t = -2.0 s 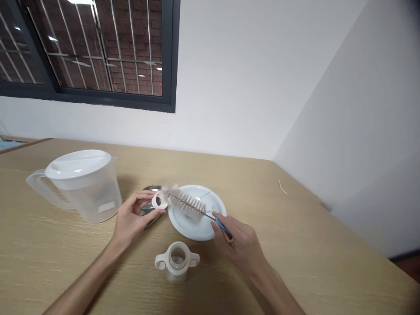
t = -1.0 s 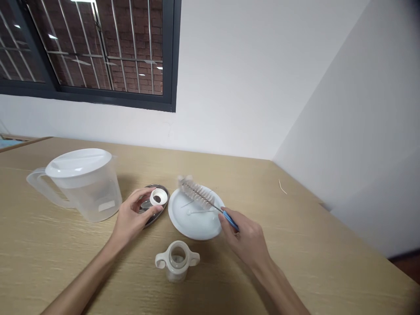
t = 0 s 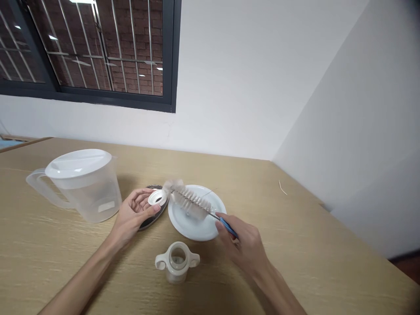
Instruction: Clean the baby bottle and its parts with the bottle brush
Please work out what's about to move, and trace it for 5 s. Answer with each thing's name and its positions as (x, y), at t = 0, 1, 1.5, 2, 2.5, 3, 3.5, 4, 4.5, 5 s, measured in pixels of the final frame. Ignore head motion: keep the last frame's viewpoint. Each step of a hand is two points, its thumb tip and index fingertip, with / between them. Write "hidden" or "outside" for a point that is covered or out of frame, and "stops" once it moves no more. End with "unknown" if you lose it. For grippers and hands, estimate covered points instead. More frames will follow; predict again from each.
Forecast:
left hand: (158, 205)/(151, 192) (162, 211)/(158, 192) stops

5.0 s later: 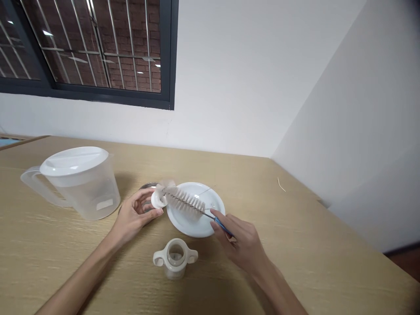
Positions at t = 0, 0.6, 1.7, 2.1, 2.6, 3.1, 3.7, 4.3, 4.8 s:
white bottle collar ring: (158, 200) (160, 200) (160, 201) (160, 202) (159, 199) (160, 200) (155, 197) (151, 191) (154, 192)
blue-handled bottle brush: (198, 210) (203, 205) (200, 209) (200, 207) (199, 207) (201, 207) (202, 204) (202, 204) (204, 201)
left hand: (162, 211)/(158, 192) (163, 211)/(158, 192) (163, 212)/(160, 193) (164, 214)/(159, 194) (160, 211)/(157, 193) (161, 211)/(157, 195) (157, 201)/(152, 199) (148, 193)/(152, 195) (148, 191)/(152, 195)

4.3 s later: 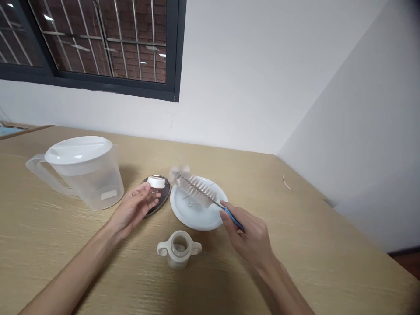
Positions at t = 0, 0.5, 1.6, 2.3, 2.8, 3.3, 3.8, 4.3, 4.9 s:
white bottle collar ring: (156, 182) (158, 183) (164, 189) (163, 189) (159, 189) (161, 192) (162, 196) stops
blue-handled bottle brush: (207, 197) (210, 194) (205, 197) (208, 196) (211, 199) (203, 210) stops
left hand: (153, 184)/(157, 186) (153, 182)/(157, 186) (160, 190)/(166, 187) (162, 192)/(165, 187) (159, 195)/(161, 181) (162, 199)/(164, 184) (163, 205)/(164, 185) (165, 209)/(167, 193) (164, 206)/(164, 190)
right hand: (225, 215)/(220, 203) (226, 214)/(222, 202) (222, 216)/(219, 203) (224, 214)/(221, 202) (228, 214)/(225, 202) (222, 223)/(213, 212) (223, 225)/(215, 216) (223, 224)/(216, 214) (219, 222)/(211, 213)

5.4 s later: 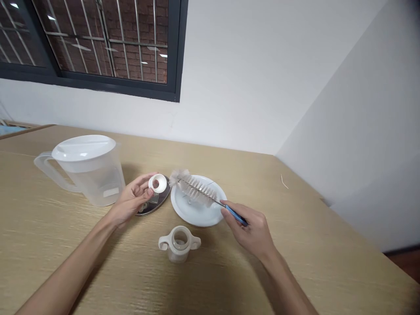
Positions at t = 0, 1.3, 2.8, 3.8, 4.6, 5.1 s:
white bottle collar ring: (157, 184) (164, 189) (160, 186) (152, 198) (159, 196) (160, 198)
blue-handled bottle brush: (208, 197) (203, 199) (205, 197) (216, 188) (219, 188) (223, 190)
left hand: (155, 189)/(157, 174) (164, 192)/(165, 182) (160, 191)/(163, 179) (155, 201)/(151, 198) (161, 197)/(157, 195) (155, 188)/(144, 204)
right hand: (225, 211)/(220, 203) (220, 216)/(214, 205) (220, 212)/(215, 202) (229, 207)/(228, 201) (232, 205)/(230, 199) (236, 200)/(234, 200)

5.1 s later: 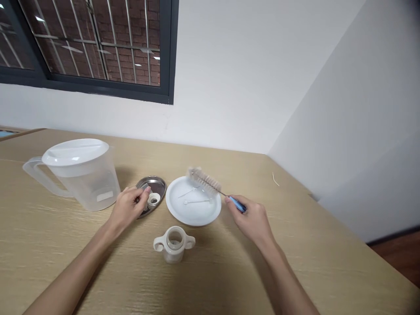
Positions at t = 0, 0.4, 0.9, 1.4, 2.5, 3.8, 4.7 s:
blue-handled bottle brush: (217, 190) (231, 194) (221, 201) (224, 204) stops
thin wire straw brush: (188, 192) (188, 192) (188, 192) (199, 186) (277, 175) (281, 154) (181, 161)
clear nipple with weighted straw: (198, 201) (198, 201) (198, 201) (198, 201) (198, 200) (167, 185) (165, 190)
left hand: (150, 190)/(138, 206) (152, 193)/(143, 205) (151, 193)/(142, 206) (153, 196)/(147, 208) (206, 199)/(202, 193) (172, 188)/(168, 177) (166, 194)/(162, 182)
right hand: (229, 198)/(227, 199) (238, 200)/(240, 208) (234, 202)/(232, 210) (222, 179)/(216, 175) (273, 181)/(265, 186) (275, 156)/(270, 161) (209, 142)/(209, 148)

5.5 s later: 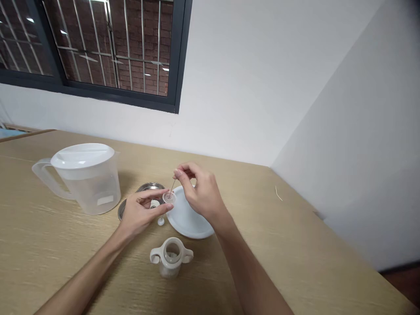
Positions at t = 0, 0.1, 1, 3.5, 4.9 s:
thin wire straw brush: (173, 184) (174, 183) (179, 180) (202, 161) (181, 174)
clear nipple with weighted straw: (168, 202) (168, 202) (163, 200) hidden (161, 195)
left hand: (173, 204)/(169, 191) (173, 203)/(169, 191) (164, 206)/(165, 193) unknown
right hand: (178, 171)/(176, 176) (177, 172)/(174, 178) (192, 163)/(189, 169) (212, 147)/(203, 147) (197, 154)/(191, 158)

